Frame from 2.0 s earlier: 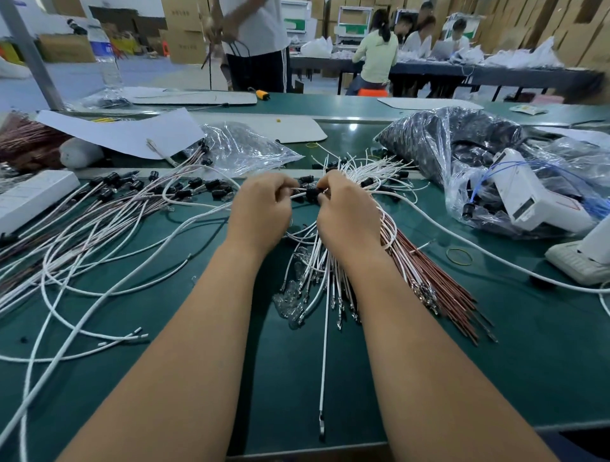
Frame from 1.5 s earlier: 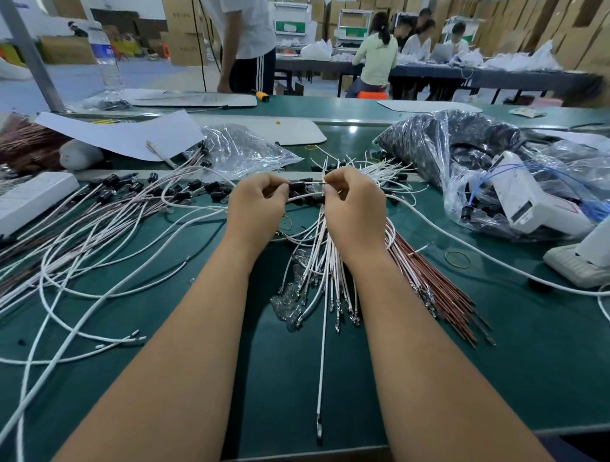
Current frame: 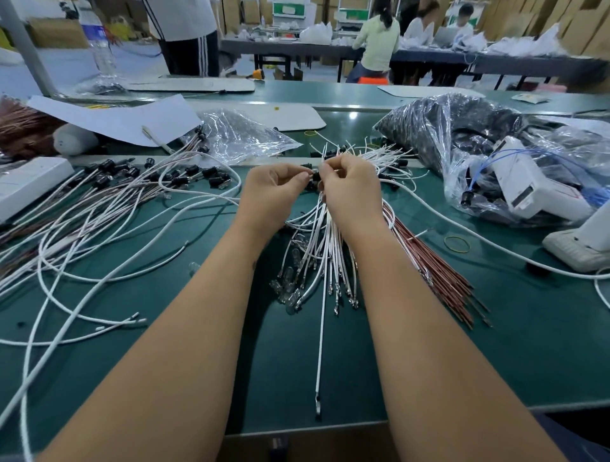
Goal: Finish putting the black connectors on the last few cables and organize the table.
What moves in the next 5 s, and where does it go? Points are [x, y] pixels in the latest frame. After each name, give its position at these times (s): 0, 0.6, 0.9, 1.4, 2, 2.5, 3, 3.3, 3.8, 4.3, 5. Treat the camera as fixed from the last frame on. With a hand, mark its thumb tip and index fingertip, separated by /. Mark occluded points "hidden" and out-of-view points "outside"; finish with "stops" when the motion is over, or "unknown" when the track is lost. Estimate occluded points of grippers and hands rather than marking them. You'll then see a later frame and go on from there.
black connector: [315, 176] hidden hidden hidden [317, 184] [318, 184] [309, 184] [324, 166] [306, 174] [308, 179] [309, 180]
white cable: [303, 219] [303, 209] [303, 209] [294, 184] [296, 184] [300, 185] [291, 217] [296, 183] hidden hidden hidden
brown cable: hidden [396, 225] [417, 235] [399, 107] [363, 157] [359, 159] [290, 183] [294, 162] [295, 171] [289, 178] [289, 186]
left hand: [306, 174]/[314, 170] [288, 178]/[292, 183] [287, 177]/[291, 183] [271, 166]/[279, 174] [282, 171]/[288, 183] [289, 171]/[293, 187] [299, 184]/[304, 182] [269, 162]/[270, 159] [289, 174]/[300, 160] [280, 179]/[287, 173] [297, 184]/[299, 183]
right hand: [321, 162]/[316, 168] [407, 215]/[403, 220] [419, 212]/[409, 211] [391, 118]/[381, 111] [344, 169]/[328, 166] [335, 172]/[321, 169] [327, 180]/[316, 153] [324, 168]/[324, 164] [309, 172]/[302, 166] [308, 181]/[305, 178] [326, 166]/[321, 172]

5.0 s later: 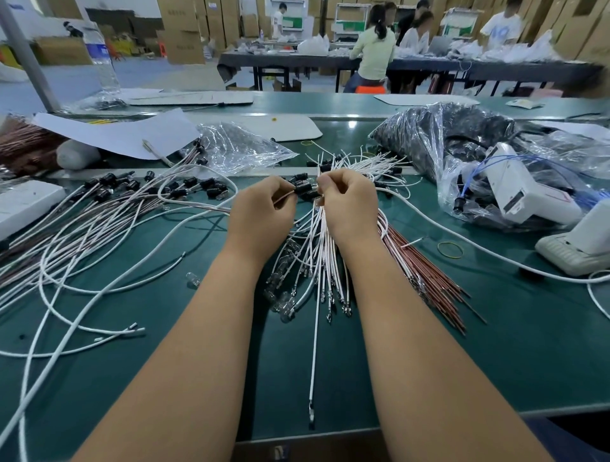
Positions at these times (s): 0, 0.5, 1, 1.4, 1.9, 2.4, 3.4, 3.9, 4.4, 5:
black connector: [304, 190] [311, 188] [307, 179] [311, 183] [310, 184] [302, 181] [292, 176] [300, 170] [299, 191] [299, 190]
brown cable: [284, 196] [296, 197] [290, 190] [292, 195] [290, 196] [286, 193] [275, 190] [290, 178] [226, 210] [226, 210]
left hand: [292, 194]/[294, 192] [304, 196]/[304, 206] [298, 190]/[303, 200] [300, 190]/[302, 194] [299, 191]/[303, 198] [297, 187]/[302, 189] [291, 188]/[300, 170] [294, 187]/[300, 179] [295, 197]/[300, 203] [300, 193]/[300, 201]
right hand: [319, 176]/[315, 181] [327, 173]/[320, 179] [332, 171]/[317, 174] [322, 174]/[316, 176] [324, 174]/[322, 178] [303, 182]/[311, 187] [286, 190]/[291, 172] [293, 181]/[296, 170] [301, 189]/[301, 190] [300, 186]/[300, 189]

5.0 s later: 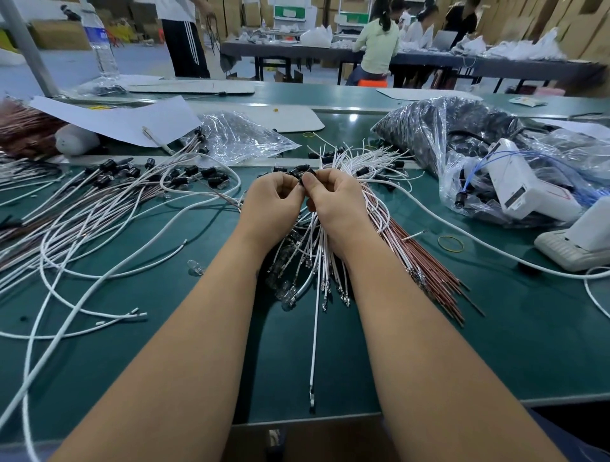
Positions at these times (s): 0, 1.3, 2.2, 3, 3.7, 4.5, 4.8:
black connector: [302, 180] [306, 181] [306, 183] [305, 183] [311, 171] [278, 145] [285, 155]
brown cable: [228, 198] [226, 199] [227, 199] [226, 199] [294, 183] [278, 163] [272, 171]
left hand: [303, 183]/[303, 191] [301, 185]/[301, 186] [301, 186]/[303, 190] [300, 185]/[304, 190] [303, 185]/[303, 185] [274, 173]/[284, 171] [284, 167]/[290, 163]
right hand: [303, 176]/[303, 179] [308, 180]/[307, 180] [311, 178]/[311, 181] [307, 181]/[309, 182] [297, 172]/[298, 175] [277, 195]/[299, 208] [298, 226]/[297, 224]

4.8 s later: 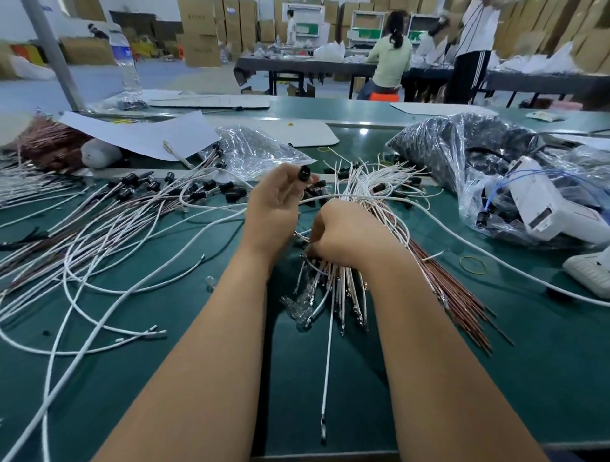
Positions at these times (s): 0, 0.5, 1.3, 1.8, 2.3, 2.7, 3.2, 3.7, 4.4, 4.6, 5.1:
black connector: [304, 173] [306, 159] [328, 196] [326, 201] [323, 199] [324, 201] [323, 203] [320, 198] [325, 196] [348, 178] [400, 156]
white cable: [315, 198] [309, 201] [313, 230] [315, 227] [315, 228] [315, 228] [310, 230] [308, 232] [307, 231] [326, 198] [348, 150]
brown cable: [291, 189] [306, 174] [307, 200] [304, 202] [301, 201] hidden hidden hidden [296, 204] [329, 182] [332, 197]
small clear plastic cap: hidden [320, 183] [346, 186] [339, 198] [335, 198] [332, 200] [333, 203] hidden hidden hidden hidden
left hand: [302, 185]/[309, 181] [304, 182]/[315, 176] [318, 200]/[323, 208] [313, 201]/[319, 209] [311, 196]/[314, 210] [313, 201]/[319, 210] [313, 203]/[317, 211] [310, 197]/[316, 205] [317, 196]/[322, 197] [317, 191]/[330, 185] [301, 162]/[300, 183]
right hand: [315, 243]/[314, 242] [315, 207]/[310, 200] [348, 190]/[345, 187] [342, 190]/[344, 192] [339, 194]/[339, 194] [335, 197]/[333, 197] [335, 202]/[332, 201] [333, 191]/[327, 196] [333, 191]/[329, 196] [358, 174]/[357, 175] [371, 180]/[415, 156]

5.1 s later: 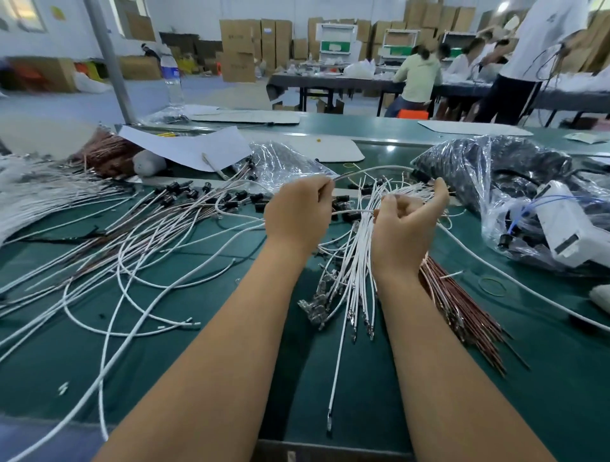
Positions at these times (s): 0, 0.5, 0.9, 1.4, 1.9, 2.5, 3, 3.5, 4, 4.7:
white cable: hidden hidden hidden hidden [358, 207] [352, 193] [357, 208] [344, 210] [346, 211] [358, 209]
left hand: [325, 179]/[323, 197] [164, 186]/[164, 184] [269, 163]/[280, 166] [326, 223]/[343, 218] [335, 212]/[357, 190] [337, 195]/[342, 200] [330, 194]/[332, 208] [317, 194]/[331, 175] [320, 189]/[319, 190] [319, 208]/[328, 195]
right hand: [391, 197]/[435, 177] [362, 207]/[360, 194] [375, 217]/[382, 231] [376, 232]/[375, 236] [375, 216]/[377, 211] [372, 200]/[362, 196] [436, 185]/[424, 185] [387, 209]/[380, 176] [391, 197]/[381, 198] [430, 186]/[422, 168]

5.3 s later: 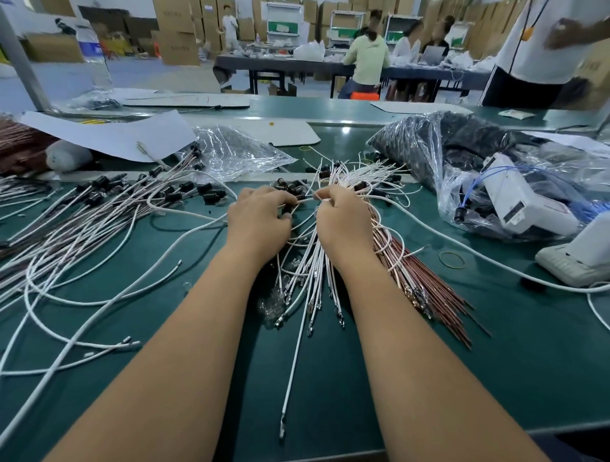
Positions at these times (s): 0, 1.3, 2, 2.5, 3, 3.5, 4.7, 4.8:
white cable: [307, 201] [356, 196] [420, 260] [420, 251] [421, 251] [420, 245] [423, 248] [423, 248]
black connector: hidden hidden hidden hidden [285, 175] [278, 181] [296, 192] [296, 190]
bundle of brown cables: [423, 283] [395, 297] [358, 284] stops
left hand: [286, 210]/[297, 196] [412, 247]/[390, 262] [283, 201]/[294, 199] [295, 208]/[294, 204] [289, 182]/[287, 176] [285, 183]/[285, 178] [298, 201]/[294, 186] [299, 200]/[293, 185]
right hand: [329, 206]/[312, 193] [438, 112]/[416, 112] [318, 170]/[306, 169] [332, 177]/[330, 190] [320, 178]/[317, 178] [314, 193]/[311, 192] stops

